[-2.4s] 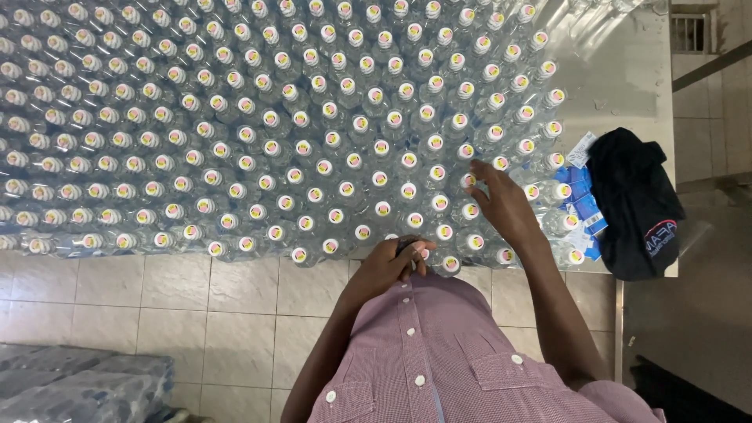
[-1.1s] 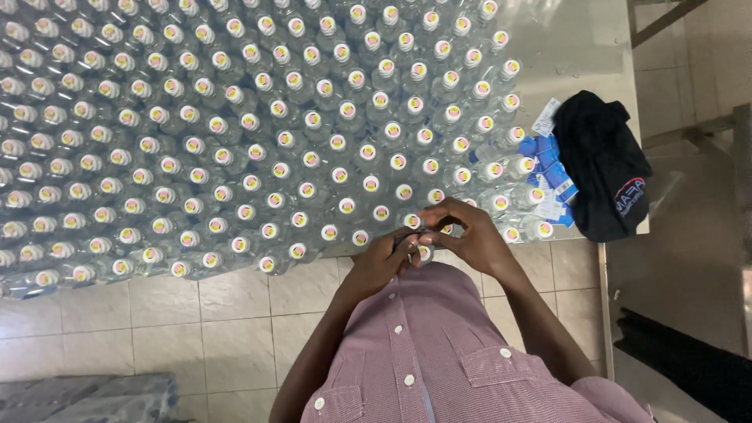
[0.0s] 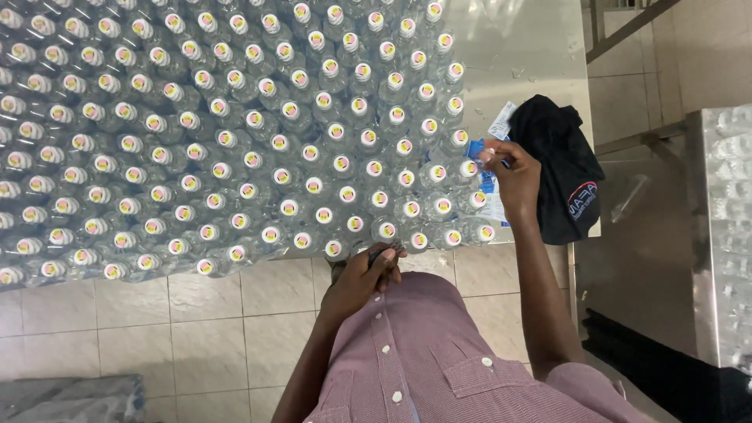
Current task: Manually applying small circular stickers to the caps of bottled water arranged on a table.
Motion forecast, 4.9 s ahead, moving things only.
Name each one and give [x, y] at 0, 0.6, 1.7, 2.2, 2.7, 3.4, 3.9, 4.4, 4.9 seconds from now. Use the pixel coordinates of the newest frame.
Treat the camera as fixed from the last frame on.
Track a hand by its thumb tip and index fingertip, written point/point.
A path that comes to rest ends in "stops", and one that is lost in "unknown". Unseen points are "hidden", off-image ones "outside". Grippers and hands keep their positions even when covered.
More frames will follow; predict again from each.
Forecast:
bundle of clear plastic cap seals: [382, 250] [390, 258] [389, 262] [378, 262] [357, 251] [316, 250] [314, 254] [315, 260] [320, 261]
left hand: [389, 248]/[401, 267] [399, 259]/[412, 271] [400, 259]/[415, 277] [391, 256]/[404, 278] [367, 250]/[382, 253] [323, 249]/[342, 250] [320, 253]/[340, 252] [324, 256]/[342, 261] [333, 256]/[352, 264]
right hand: [484, 154]/[487, 143] [480, 148]/[487, 137] [475, 186]/[474, 168] [397, 262]/[397, 240] [394, 237]/[387, 225] [430, 165]/[447, 134] [432, 160]/[426, 149] [440, 182]/[437, 176] [434, 188]/[435, 175]

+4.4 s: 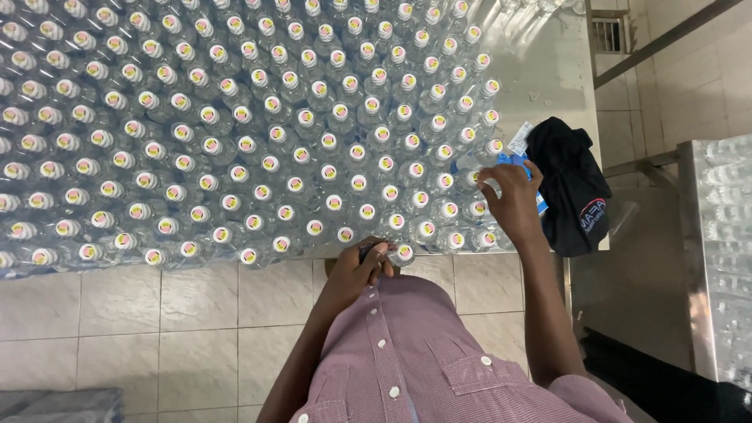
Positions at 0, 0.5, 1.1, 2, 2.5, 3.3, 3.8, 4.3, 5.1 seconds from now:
bundle of clear plastic cap seals: [371, 249] [378, 250] [392, 248] [367, 249] [370, 248] [400, 249] [392, 254] [303, 251] [266, 242]
left hand: [381, 246]/[395, 252] [393, 245]/[407, 254] [407, 253]/[415, 258] [382, 245]/[397, 248] [380, 244]/[395, 235] [415, 247]/[428, 244] [401, 250]/[415, 246] [300, 248]/[325, 240] [263, 239]/[291, 237]
right hand: [482, 185]/[481, 178] [477, 190]/[480, 177] [421, 241]/[423, 219] [449, 184]/[448, 172] [444, 190]/[436, 176] [417, 249]/[410, 229] [419, 231]/[412, 216] [351, 175]/[343, 172] [357, 194]/[346, 177]

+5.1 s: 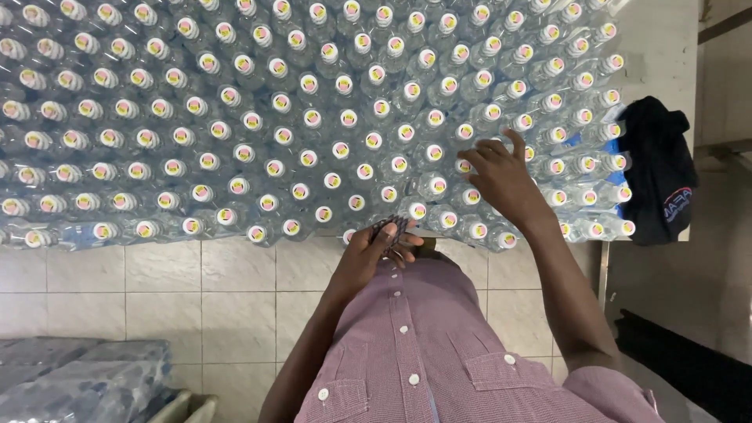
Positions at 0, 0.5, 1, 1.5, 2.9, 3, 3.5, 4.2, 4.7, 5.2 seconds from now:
bundle of clear plastic cap seals: [391, 228] [411, 243] [408, 235] [405, 237] [418, 250] [416, 251] [387, 248] stops
left hand: [392, 225]/[413, 223] [422, 243]/[440, 245] [414, 233]/[430, 229] [412, 233]/[428, 227] [431, 253]/[442, 261] [431, 252]/[443, 250] [388, 244]/[378, 219] [384, 241]/[374, 215] stops
right hand: [468, 178]/[461, 159] [428, 244]/[430, 229] [463, 190]/[456, 177] [442, 190]/[441, 184] [434, 249]/[430, 231] [436, 245]/[430, 226] [428, 205]/[414, 198] [425, 203]/[415, 195] [422, 219]/[421, 216] [420, 218]/[421, 211]

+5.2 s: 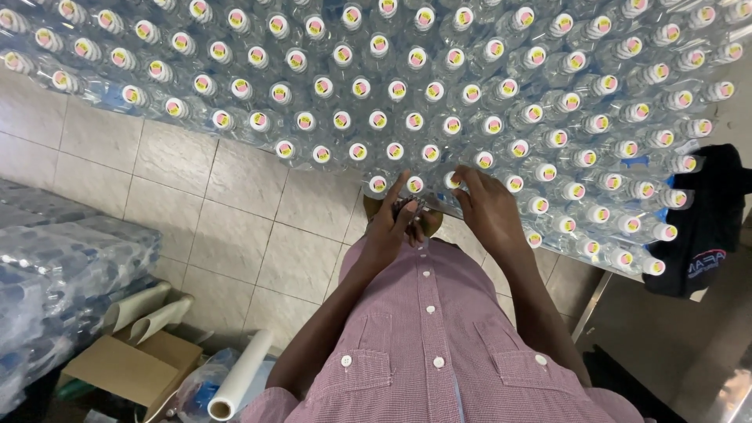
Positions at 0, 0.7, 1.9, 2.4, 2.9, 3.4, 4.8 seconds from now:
bundle of clear plastic cap seals: [405, 208] [451, 245] [469, 225] [470, 223] [474, 221] [504, 229] [488, 217]
left hand: [411, 204]/[404, 172] [468, 249]/[480, 250] [483, 223]/[477, 191] [485, 224]/[485, 197] [486, 225]/[491, 202] [519, 230]/[527, 239] [502, 219]/[508, 226]
right hand: [453, 189]/[457, 181] [466, 253]/[470, 237] [518, 195]/[521, 189] [517, 196]/[522, 178] [523, 195]/[513, 173] [513, 241]/[519, 216] [556, 186]/[569, 163]

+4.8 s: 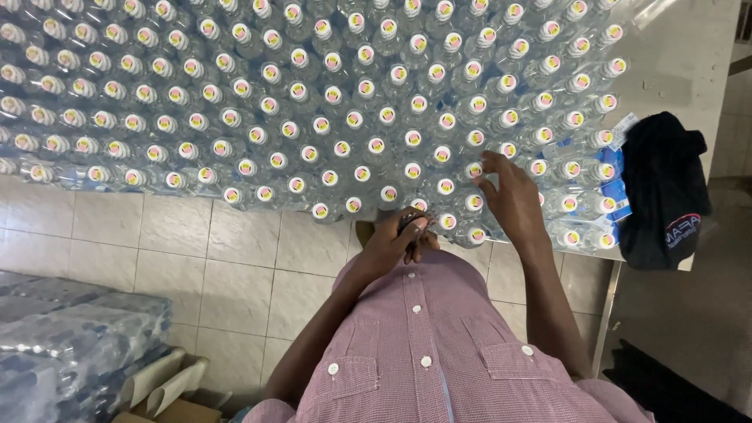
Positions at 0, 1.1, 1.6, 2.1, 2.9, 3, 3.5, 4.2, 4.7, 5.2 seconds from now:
bundle of clear plastic cap seals: [412, 220] [436, 224] [442, 228] [471, 198] [468, 196] [474, 202] [542, 243] [519, 241] [479, 252] [444, 274]
left hand: [423, 219]/[434, 225] [444, 227]/[457, 229] [453, 229]/[463, 231] [482, 187]/[467, 162] [488, 187]/[477, 163] [491, 198]/[493, 188] [558, 246]/[558, 245] [527, 244]/[528, 242] [486, 255]/[492, 253] [449, 275]/[457, 273]
right hand: [479, 181]/[482, 157] [453, 233]/[458, 207] [512, 191]/[515, 178] [522, 188]/[514, 176] [511, 202]/[505, 172] [524, 200]/[526, 176] [554, 249]/[560, 232] [579, 200]/[582, 189] [544, 209]/[546, 197] [534, 217]/[535, 193]

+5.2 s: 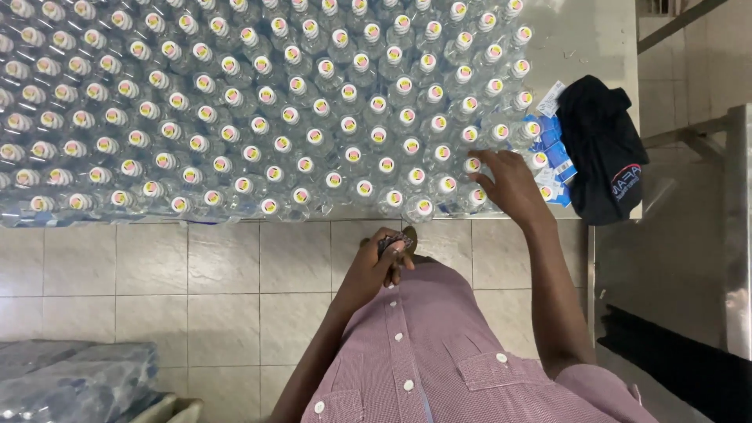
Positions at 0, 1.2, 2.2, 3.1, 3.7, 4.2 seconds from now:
bundle of clear plastic cap seals: [394, 243] [466, 225] [530, 178] [487, 198] [467, 199] [453, 205]
left hand: [398, 243]/[407, 241] [474, 224]/[482, 225] [538, 182]/[545, 167] [496, 188]/[501, 171] [475, 189]/[481, 171] [463, 197]/[470, 183]
right hand: [474, 179]/[470, 156] [515, 209]/[512, 190] [572, 164]/[569, 151] [570, 139]/[566, 131] [568, 141]/[567, 132] [549, 163]/[550, 155]

